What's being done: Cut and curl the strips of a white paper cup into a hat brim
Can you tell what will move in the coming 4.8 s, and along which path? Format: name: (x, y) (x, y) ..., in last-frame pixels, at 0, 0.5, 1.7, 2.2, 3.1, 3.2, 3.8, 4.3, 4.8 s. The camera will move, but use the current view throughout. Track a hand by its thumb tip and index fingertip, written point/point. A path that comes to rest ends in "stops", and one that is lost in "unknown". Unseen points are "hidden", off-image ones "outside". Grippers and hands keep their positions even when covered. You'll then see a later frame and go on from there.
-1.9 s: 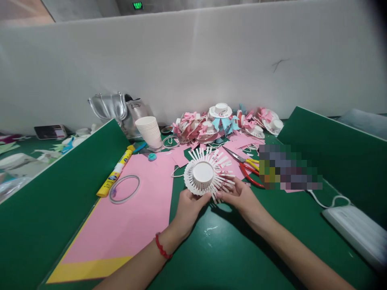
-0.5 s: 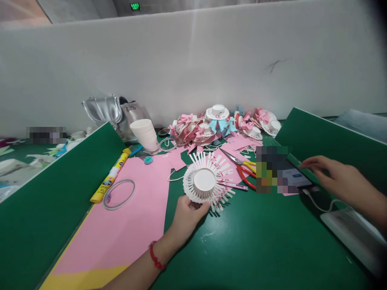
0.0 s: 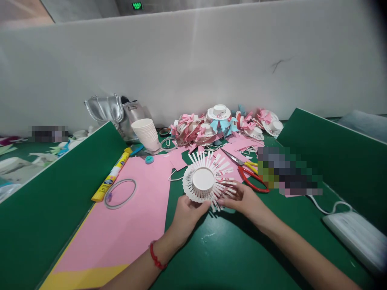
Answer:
right hand: (219, 201)/(219, 185) (214, 202)/(212, 190) (232, 197)/(229, 184) (218, 201)/(225, 183) (215, 202)/(223, 188) (215, 203)/(224, 188) (280, 163)/(271, 155) (294, 161)/(280, 153) (304, 166)/(292, 156)

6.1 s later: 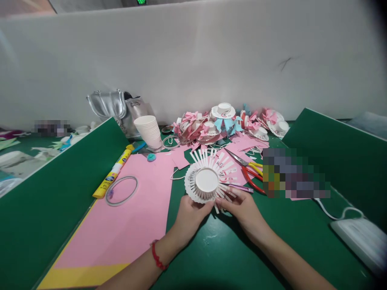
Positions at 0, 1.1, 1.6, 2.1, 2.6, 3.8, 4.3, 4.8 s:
white paper cup cut into fringed strips: (207, 180) (207, 180) (207, 179) (206, 180) (200, 177) (215, 183) (208, 179) (211, 180)
left hand: (218, 200)/(217, 192) (217, 199)/(216, 192) (216, 198)/(215, 191) (216, 200)/(215, 197) (212, 195)/(212, 187) (216, 205)/(217, 200) (216, 201)/(215, 193) (216, 202)/(215, 193)
right hand: (215, 200)/(215, 193) (218, 202)/(222, 195) (220, 203)/(229, 189) (215, 207)/(225, 192) (221, 207)/(213, 206) (220, 202)/(224, 206) (273, 163)/(281, 157) (275, 164)/(297, 151)

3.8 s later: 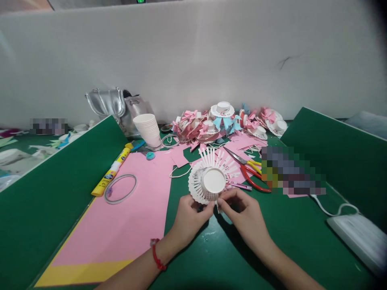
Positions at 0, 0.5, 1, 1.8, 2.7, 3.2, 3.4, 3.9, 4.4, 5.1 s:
white paper cup cut into fringed strips: (213, 180) (207, 177) (210, 177) (206, 175) (209, 178) (205, 178) (204, 179) (198, 176) (210, 183) (216, 178)
left hand: (215, 203)/(215, 197) (215, 198)/(214, 191) (215, 199)/(214, 191) (214, 196)/(213, 187) (216, 199)/(215, 189) (216, 198)/(213, 193) (214, 197)/(212, 187) (210, 193)/(209, 185) (213, 199)/(214, 191) (218, 205)/(218, 197)
right hand: (219, 199)/(222, 203) (271, 161)/(279, 155) (273, 163)/(294, 149) (217, 195)/(226, 179) (214, 200)/(227, 188) (213, 201)/(226, 188) (213, 200)/(226, 188) (218, 204)/(211, 201) (221, 203)/(216, 204) (219, 199)/(225, 204)

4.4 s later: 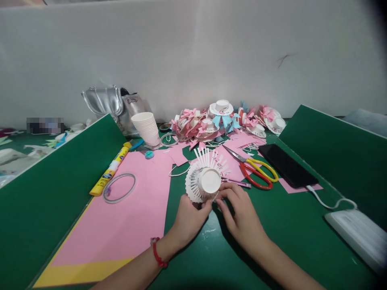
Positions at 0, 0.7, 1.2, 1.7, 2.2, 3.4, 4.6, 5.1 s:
white paper cup cut into fringed strips: (210, 180) (216, 175) (217, 176) (216, 176) (212, 177) (208, 177) (215, 183) (218, 177)
right hand: (221, 200)/(216, 202) (219, 197)/(224, 202) (218, 197)/(224, 193) (219, 198)/(222, 197) (216, 202)/(223, 198) (216, 205)/(216, 206) (222, 201)/(219, 204) (220, 198)/(221, 202)

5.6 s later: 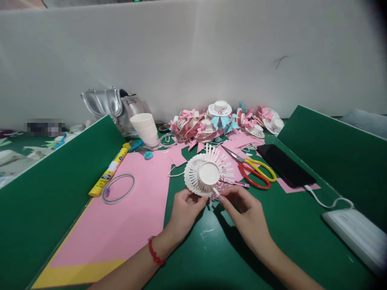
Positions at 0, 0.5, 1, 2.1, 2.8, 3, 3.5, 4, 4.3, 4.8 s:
white paper cup cut into fringed strips: (209, 174) (210, 176) (212, 177) (198, 175) (210, 182) (208, 182) stops
right hand: (219, 197)/(222, 197) (212, 204)/(219, 207) (217, 198)/(224, 197) (217, 207)/(210, 204) (220, 201)/(218, 205) stops

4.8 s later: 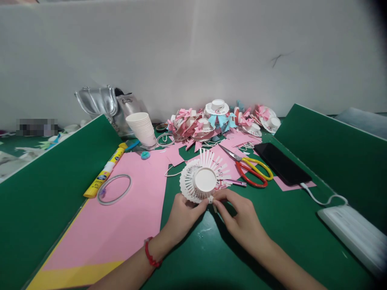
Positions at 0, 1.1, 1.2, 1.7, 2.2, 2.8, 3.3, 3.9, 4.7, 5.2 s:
white paper cup cut into fringed strips: (204, 180) (208, 183) (208, 184) (208, 183) (213, 180) (207, 176) (205, 181) (200, 175) (199, 178) (199, 178)
left hand: (212, 198)/(211, 188) (211, 200)/(213, 184) (210, 200)/(213, 184) (211, 203)/(212, 190) (211, 203)/(213, 194) (213, 200)/(213, 190) (215, 199)/(214, 190) (211, 195)/(210, 191) (210, 197)/(202, 204) (209, 197)/(204, 198)
right hand: (218, 202)/(212, 204) (215, 204)/(212, 208) (215, 205)/(212, 209) (213, 201)/(215, 202) (212, 200)/(216, 199) (216, 196)/(225, 180) (212, 200)/(226, 183) (211, 201)/(219, 205) (209, 204)/(218, 205) (210, 205)/(218, 205)

